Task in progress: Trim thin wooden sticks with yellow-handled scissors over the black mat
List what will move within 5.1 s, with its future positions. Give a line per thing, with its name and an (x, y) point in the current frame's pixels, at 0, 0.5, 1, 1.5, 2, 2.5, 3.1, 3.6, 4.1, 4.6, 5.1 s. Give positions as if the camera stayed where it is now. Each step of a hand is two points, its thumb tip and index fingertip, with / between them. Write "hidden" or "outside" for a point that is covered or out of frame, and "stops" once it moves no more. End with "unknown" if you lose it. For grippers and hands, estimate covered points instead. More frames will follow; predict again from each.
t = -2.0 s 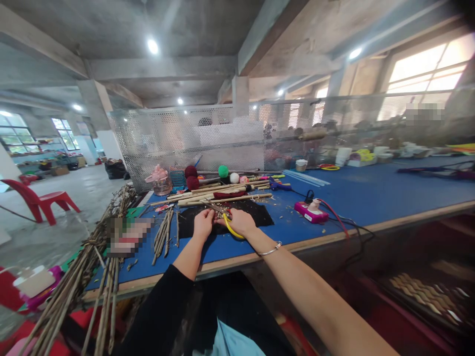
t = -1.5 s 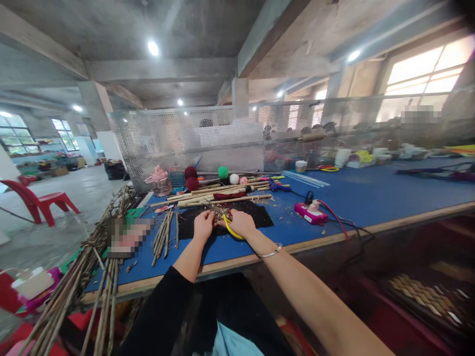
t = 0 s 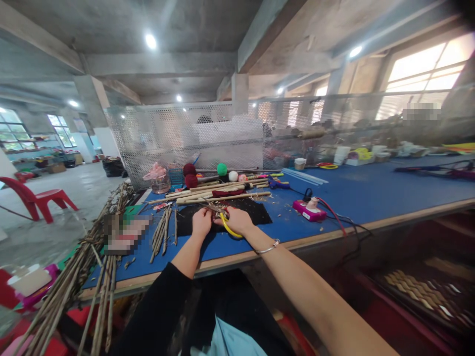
yellow-handled scissors: (222, 215) (222, 215) (225, 212) (223, 215) (224, 215) (223, 215) (236, 192) (239, 195) stops
left hand: (211, 210)/(215, 214) (212, 210)/(215, 213) (213, 209)/(214, 211) (212, 211)/(213, 212) (212, 210)/(214, 212) (212, 211)/(214, 216) (199, 205)/(198, 207) (209, 202)/(213, 202) (212, 202)/(222, 198) (225, 200)/(230, 197) (228, 207)/(228, 195)
right hand: (216, 222)/(227, 215) (217, 221)/(229, 215) (220, 216)/(231, 215) (218, 222)/(227, 215) (217, 221)/(227, 214) (218, 221)/(227, 219) (232, 196)/(238, 201) (235, 199)/(240, 199) stops

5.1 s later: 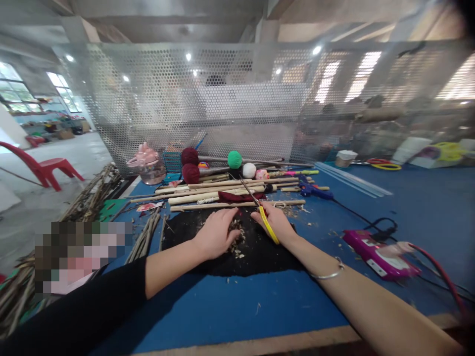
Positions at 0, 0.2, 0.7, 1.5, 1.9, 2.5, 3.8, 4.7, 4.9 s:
thin brown wooden stick: hidden hidden hidden hidden (159, 249) (156, 254) (206, 218) (138, 270) (130, 278)
left hand: (239, 233)/(240, 211) (201, 224)/(205, 213) unknown

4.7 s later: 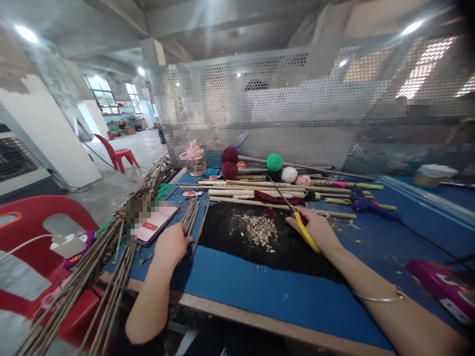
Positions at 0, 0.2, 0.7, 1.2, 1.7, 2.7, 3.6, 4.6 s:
yellow-handled scissors: (295, 213) (296, 212) (294, 214) (293, 214) (292, 214) (291, 214) (295, 204) (273, 221)
thin brown wooden stick: hidden hidden hidden hidden hidden (185, 213) (247, 201) (246, 217)
left hand: (190, 237)/(185, 235) (192, 233)/(188, 234) (188, 231)/(186, 230) (185, 233)/(186, 230) (180, 231)/(180, 227) (198, 236)/(192, 219) (246, 206)/(247, 208) (250, 218)/(252, 216)
right hand: (288, 218)/(290, 213) (287, 218)/(290, 212) (288, 220)/(289, 212) (286, 221)/(289, 214) (285, 221)/(289, 216) (287, 221)/(289, 217) (283, 210)/(287, 216) (266, 230)/(277, 221)

